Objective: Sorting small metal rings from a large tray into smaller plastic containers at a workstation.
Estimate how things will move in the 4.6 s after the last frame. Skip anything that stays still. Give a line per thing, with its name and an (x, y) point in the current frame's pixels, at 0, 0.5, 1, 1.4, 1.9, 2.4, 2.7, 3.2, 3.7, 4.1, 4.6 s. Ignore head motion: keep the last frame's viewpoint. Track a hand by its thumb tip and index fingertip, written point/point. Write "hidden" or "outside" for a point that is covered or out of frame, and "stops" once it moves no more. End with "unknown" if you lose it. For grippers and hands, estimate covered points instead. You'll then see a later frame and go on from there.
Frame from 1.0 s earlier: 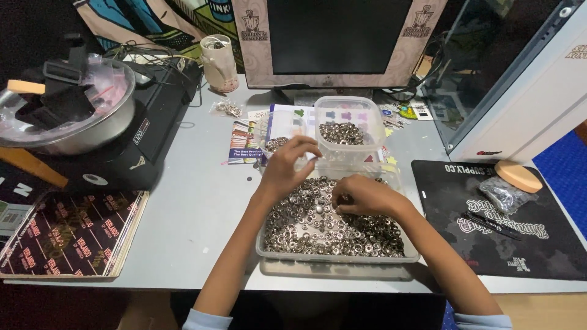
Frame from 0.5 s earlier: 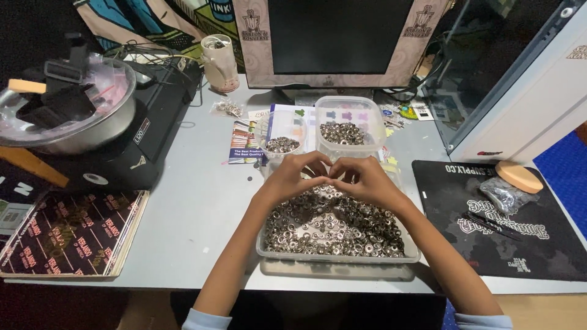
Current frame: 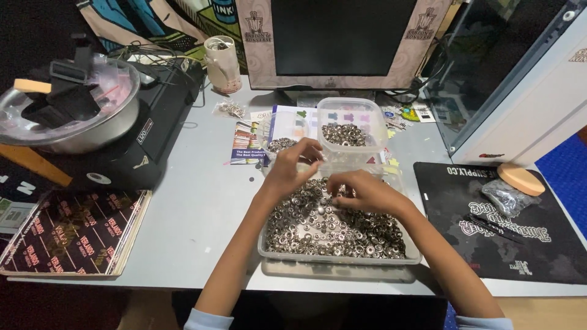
small metal ring: hidden hidden hidden (334, 206) (331, 181) (315, 152) hidden hidden hidden hidden hidden
small metal ring: hidden hidden hidden hidden hidden hidden hidden hidden hidden (331, 211) (330, 182)
left hand: (320, 166)/(323, 150) (291, 140)/(296, 135) (304, 151)/(310, 151) (315, 165)/(321, 167) (329, 187)/(331, 175) (313, 155)/(314, 149) (285, 137)/(288, 129) (300, 148)/(303, 139) (307, 154)/(311, 150) (314, 159)/(320, 157) (329, 181)/(332, 174)
right hand: (335, 201)/(327, 190) (335, 214)/(330, 208) (341, 220)/(333, 210) (337, 211)/(332, 206) (335, 183)/(334, 179) (334, 189)/(331, 187) (332, 215)/(329, 208) (341, 225)/(339, 217) (342, 224)/(338, 219) (335, 217)/(334, 213) (334, 187)/(332, 183)

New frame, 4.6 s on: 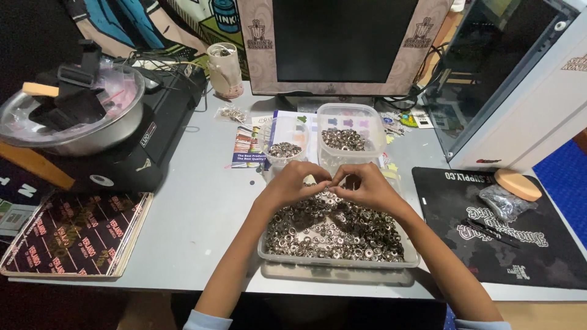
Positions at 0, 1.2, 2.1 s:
left hand: (328, 185)/(331, 179) (294, 145)/(296, 136) (327, 188)/(330, 179)
right hand: (333, 191)/(331, 187) (332, 214)/(325, 209) (332, 192)/(328, 187)

